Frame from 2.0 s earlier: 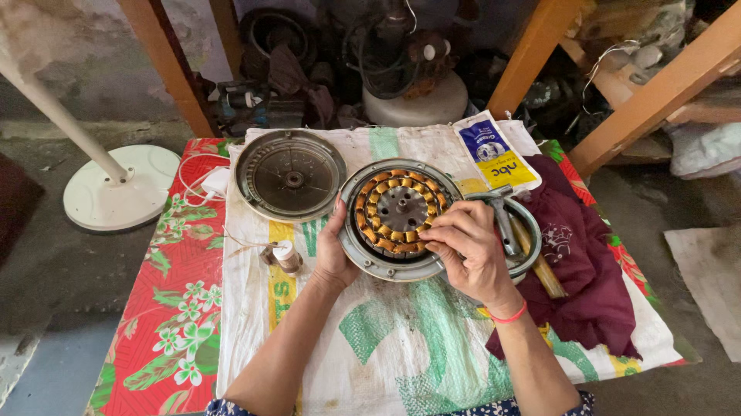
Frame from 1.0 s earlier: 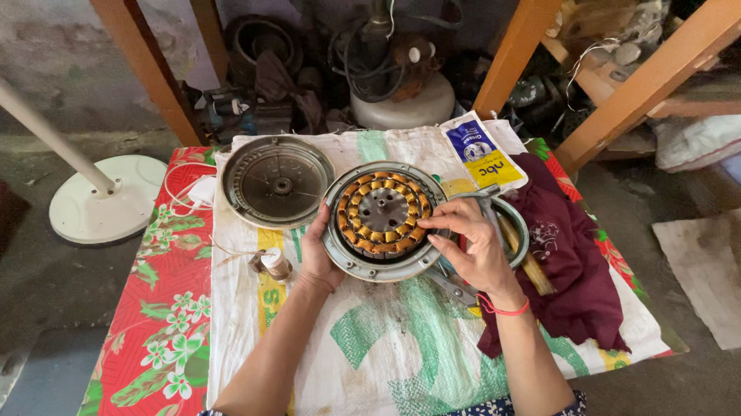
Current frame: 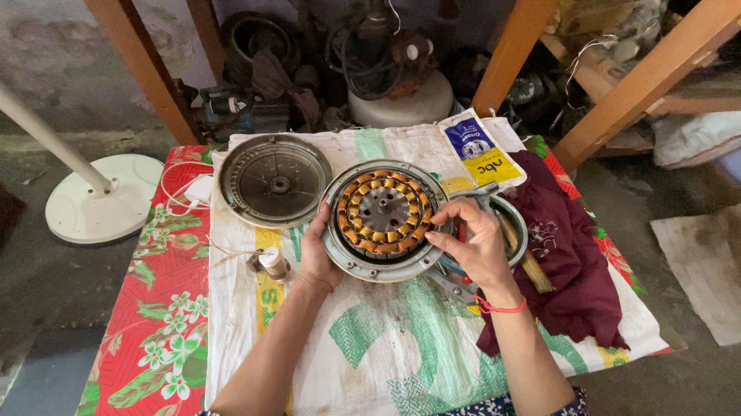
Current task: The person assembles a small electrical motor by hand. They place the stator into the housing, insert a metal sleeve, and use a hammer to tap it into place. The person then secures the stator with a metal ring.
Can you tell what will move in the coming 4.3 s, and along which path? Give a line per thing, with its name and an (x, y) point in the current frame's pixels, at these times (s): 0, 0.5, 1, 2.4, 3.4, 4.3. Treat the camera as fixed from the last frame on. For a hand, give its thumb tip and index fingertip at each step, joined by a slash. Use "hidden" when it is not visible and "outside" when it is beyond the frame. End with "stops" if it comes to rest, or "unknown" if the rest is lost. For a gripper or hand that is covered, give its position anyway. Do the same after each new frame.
right hand: (428, 239)/(437, 225) (431, 243)/(446, 237) (429, 245)/(443, 241) (418, 242)/(423, 230) (421, 239)/(428, 226) (407, 254)/(414, 224)

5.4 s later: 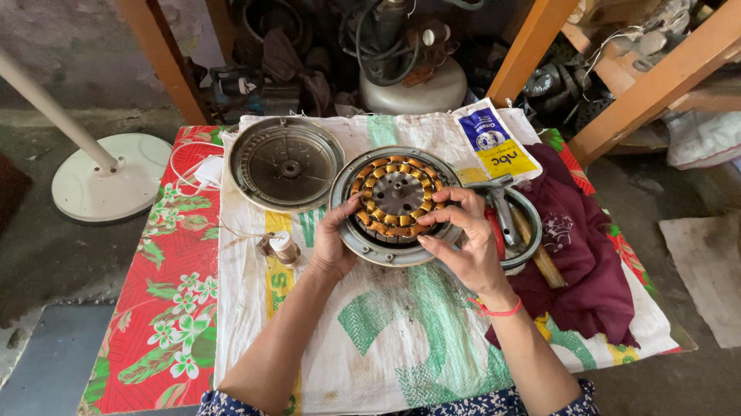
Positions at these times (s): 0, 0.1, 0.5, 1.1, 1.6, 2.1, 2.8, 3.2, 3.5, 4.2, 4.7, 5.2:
left hand: (351, 201)/(368, 191) (351, 201)/(367, 192) (352, 202)/(367, 192) (351, 202)/(366, 192) (353, 203)/(368, 194) (352, 203)/(367, 194) (355, 203)/(369, 193) (355, 205)/(369, 192) (363, 207)/(372, 194) stops
right hand: (420, 243)/(423, 228) (420, 244)/(425, 228) (420, 242)/(425, 226) (430, 239)/(424, 222) (429, 239)/(427, 224) (426, 243)/(425, 227) (422, 238)/(427, 221) (411, 244)/(425, 216) (417, 238)/(439, 197) (414, 240)/(431, 199) (414, 244)/(428, 207) (415, 244)/(429, 206)

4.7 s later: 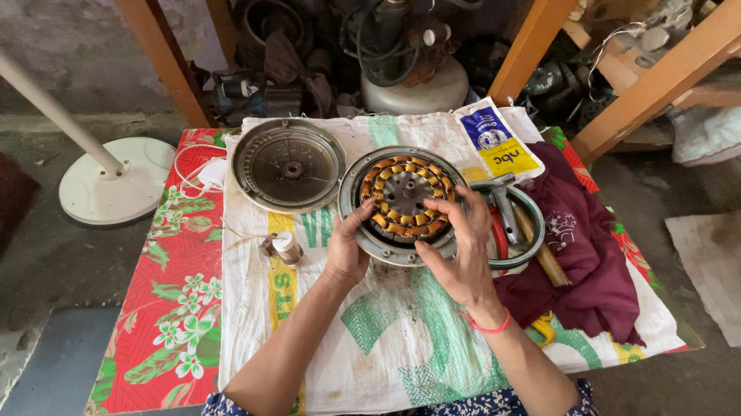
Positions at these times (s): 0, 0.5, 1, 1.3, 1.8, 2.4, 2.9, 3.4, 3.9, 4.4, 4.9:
left hand: (366, 206)/(375, 194) (367, 208)/(375, 195) (356, 198)/(370, 184) (343, 200)/(366, 187) (335, 198)/(365, 187) (336, 200)/(358, 184) (335, 202)/(357, 186) (326, 201)/(354, 185) (330, 198)/(358, 181) (336, 196)/(357, 182) (339, 198)/(358, 185)
right hand: (416, 244)/(430, 207) (417, 243)/(431, 206) (413, 241)/(434, 205) (418, 245)/(456, 183) (442, 223)/(488, 172) (444, 237)/(486, 175) (430, 240)/(508, 177) (455, 224)/(478, 191) (439, 236)/(453, 217) (453, 226)/(471, 170) (445, 223)/(459, 174)

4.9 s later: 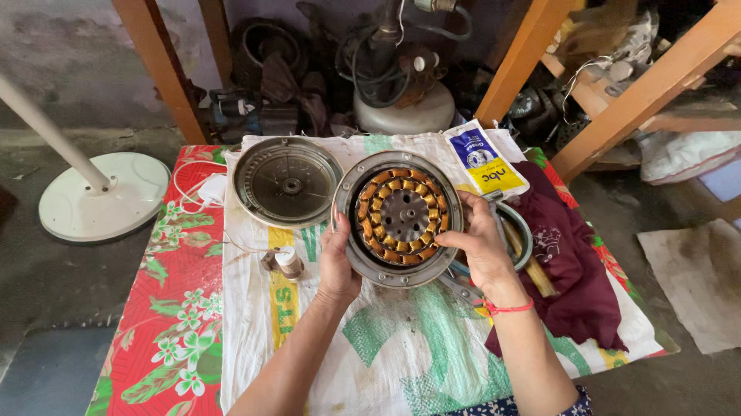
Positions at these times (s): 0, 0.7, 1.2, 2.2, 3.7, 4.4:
left hand: (340, 214)/(357, 202) (340, 213)/(356, 201) (339, 215)/(358, 209) (354, 223)/(359, 209) (344, 215)/(362, 211) (335, 215)/(358, 205)
right hand: (440, 238)/(453, 192) (434, 246)/(452, 194) (434, 247)/(451, 195) (438, 246)/(451, 198) (433, 244)/(456, 198) (394, 267)/(461, 193)

